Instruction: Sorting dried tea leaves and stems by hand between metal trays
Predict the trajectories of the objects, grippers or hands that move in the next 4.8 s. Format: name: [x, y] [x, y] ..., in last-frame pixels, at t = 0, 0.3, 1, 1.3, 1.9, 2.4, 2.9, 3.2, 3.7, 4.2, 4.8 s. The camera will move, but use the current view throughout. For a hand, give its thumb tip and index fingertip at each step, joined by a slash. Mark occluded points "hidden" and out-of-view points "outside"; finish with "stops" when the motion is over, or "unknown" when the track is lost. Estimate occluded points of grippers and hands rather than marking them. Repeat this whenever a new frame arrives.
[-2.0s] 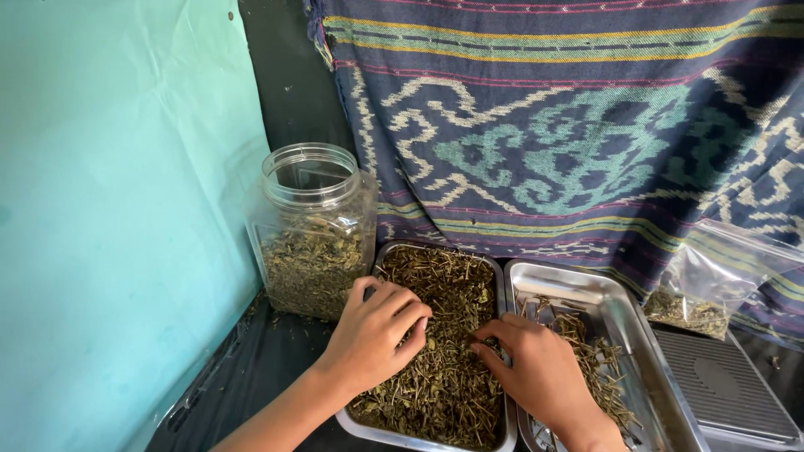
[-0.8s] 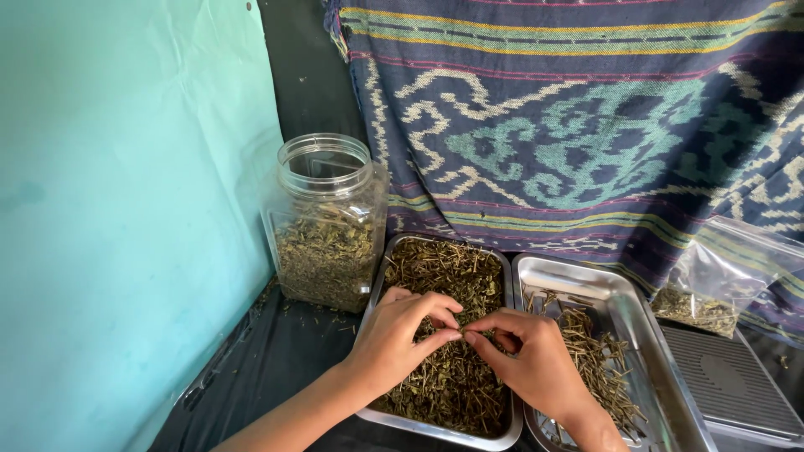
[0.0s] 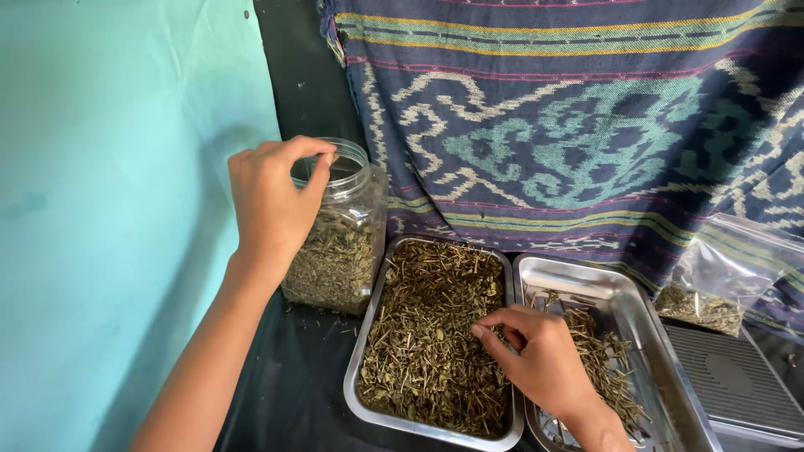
thin dried tea stem: hidden hidden hidden hidden hidden [454, 342] [458, 320] [461, 330] hidden hidden hidden
left hand: [322, 156]/[333, 155] [384, 224]/[390, 222] [406, 315]/[396, 324] [419, 319]/[417, 328] [434, 326]/[444, 318] [449, 340]/[453, 328] [443, 327]/[443, 323] [447, 331]/[447, 330] [439, 325]/[442, 319] [454, 288]/[457, 279] [466, 304]/[466, 295]
right hand: [476, 332]/[473, 330] [483, 331]/[482, 323] [484, 332]/[483, 327] [485, 332]/[483, 326] [455, 379]/[447, 337] [465, 350]/[466, 340] [471, 338]/[470, 312] [477, 334]/[474, 324] [477, 316]/[478, 279] [471, 294]/[477, 263] [490, 308]/[490, 304]

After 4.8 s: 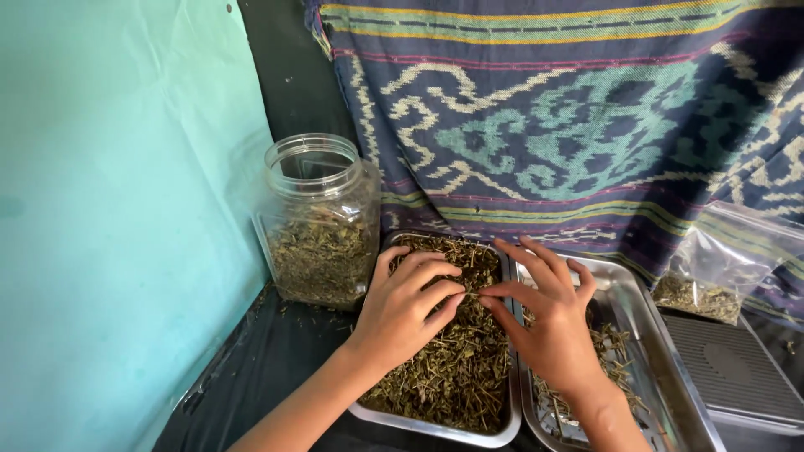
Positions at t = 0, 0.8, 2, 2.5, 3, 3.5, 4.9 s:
short dried tea stem: [472, 295] [549, 295] hidden hidden hidden hidden hidden
thin dried tea stem: hidden hidden hidden hidden [461, 296] [500, 285] hidden
left hand: [460, 297]/[460, 289] [437, 285]/[439, 283] [441, 295]/[440, 294] [454, 302]/[443, 299] [447, 294]/[442, 292] [452, 294]/[447, 276] [458, 307]/[453, 300]
right hand: [484, 301]/[485, 297] [548, 301]/[575, 316] [447, 350]/[449, 340] [466, 330]/[464, 318] [471, 322]/[473, 301] [518, 289]/[515, 281] [470, 309]/[472, 299]

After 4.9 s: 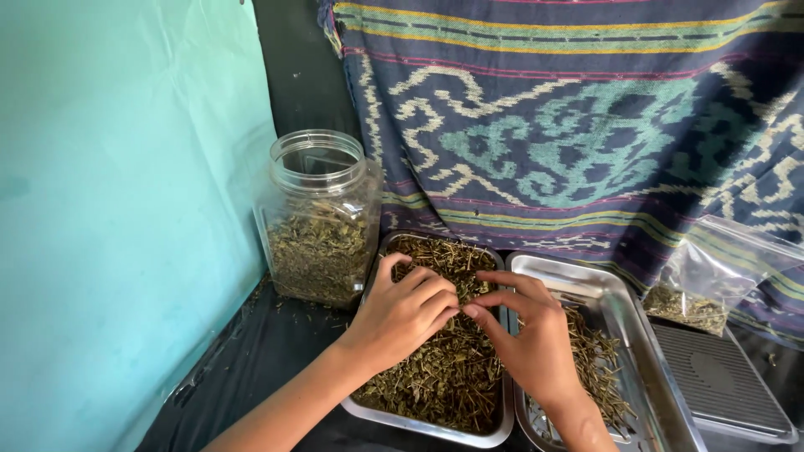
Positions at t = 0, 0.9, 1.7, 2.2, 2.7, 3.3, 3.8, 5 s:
left hand: [456, 309]/[452, 301] [438, 294]/[438, 291] [447, 298]/[447, 293] [449, 303]/[446, 300] [460, 332]/[470, 306] [463, 333]/[465, 318] [461, 324]/[465, 315] [464, 317]/[464, 310]
right hand: [469, 311]/[471, 301] [466, 329]/[465, 324] [550, 302]/[557, 302] [466, 350]/[464, 341] [470, 333]/[469, 324] [472, 333]/[467, 326] [473, 336]/[473, 329] [471, 326]/[472, 302]

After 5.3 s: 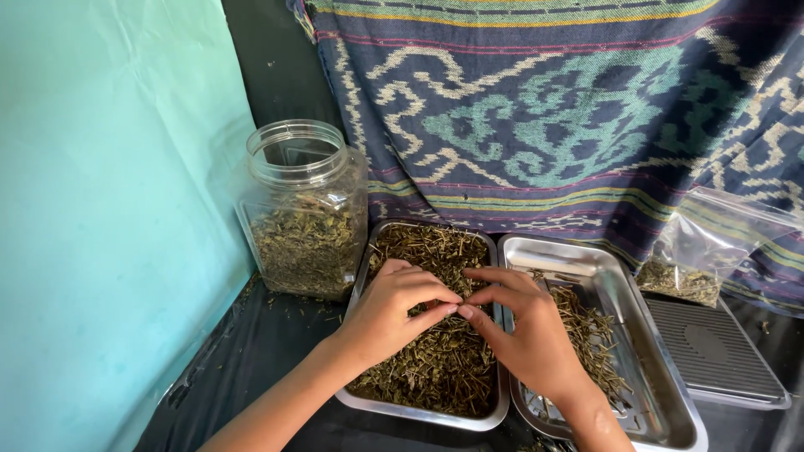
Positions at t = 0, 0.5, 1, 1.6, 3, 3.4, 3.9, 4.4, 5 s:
left hand: [454, 314]/[459, 302] [438, 287]/[434, 285] [436, 282]/[429, 282] [452, 305]/[449, 297] [429, 327]/[414, 312] [419, 268]/[413, 256] [285, 161]/[292, 151] [334, 226]/[338, 206] [383, 281]/[391, 277]
right hand: [462, 312]/[462, 305] [522, 284]/[525, 284] [455, 324]/[445, 301] [456, 313]/[457, 304] [461, 309]/[456, 302] [460, 309]/[455, 303] [460, 313]/[455, 308] [463, 312]/[457, 307] [447, 332]/[444, 328]

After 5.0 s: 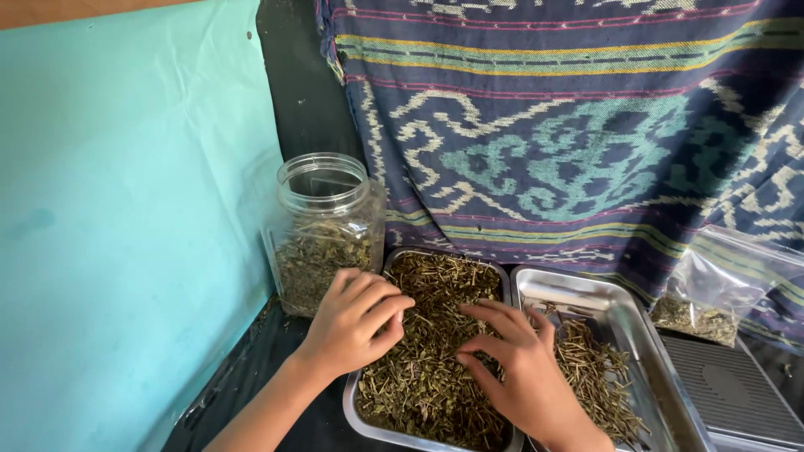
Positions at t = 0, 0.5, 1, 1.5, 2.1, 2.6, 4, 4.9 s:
small dried tea leaf: hidden hidden [461, 353] [330, 175] hidden hidden hidden hidden
left hand: [401, 309]/[409, 305] [416, 321]/[424, 306] [457, 363]/[455, 350] [316, 184]/[329, 179] [445, 325]/[447, 319] [440, 332]/[412, 352] [455, 341]/[447, 335] [440, 318]/[442, 318]
right hand: [462, 362]/[459, 358] [469, 372]/[472, 374] [463, 356]/[460, 350] [474, 342]/[471, 339] [481, 335]/[495, 339] [495, 331]/[495, 325] [469, 350]/[466, 341] [473, 369]/[474, 360]

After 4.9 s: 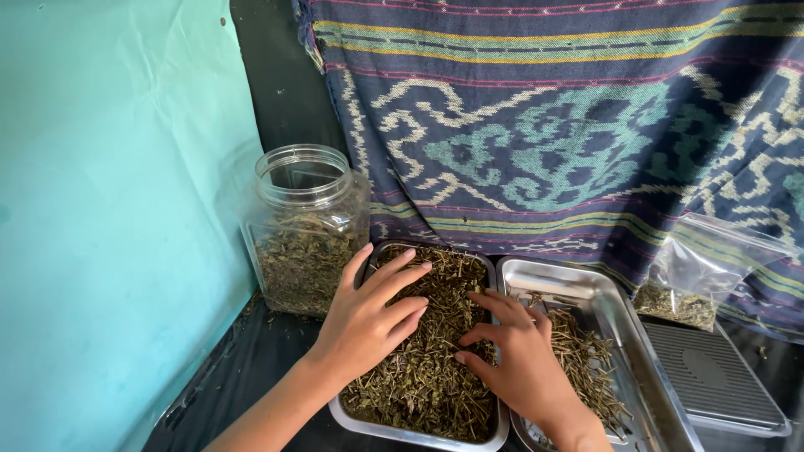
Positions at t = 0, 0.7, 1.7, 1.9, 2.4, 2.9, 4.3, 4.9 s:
curled dried tea leaf: hidden hidden hidden hidden hidden hidden [457, 343] [406, 264]
left hand: [424, 308]/[426, 308] [438, 329]/[436, 319] [425, 316]/[426, 311] [429, 316]/[425, 313] [440, 341]/[440, 332] [440, 335]/[441, 332] [450, 352]/[458, 330] [393, 261]/[392, 258]
right hand: [458, 358]/[460, 349] [470, 343]/[463, 340] [514, 310]/[532, 287] [459, 361]/[456, 354] [458, 351]/[454, 349] [459, 341]/[458, 336] [464, 351]/[463, 349] [466, 343]/[469, 341]

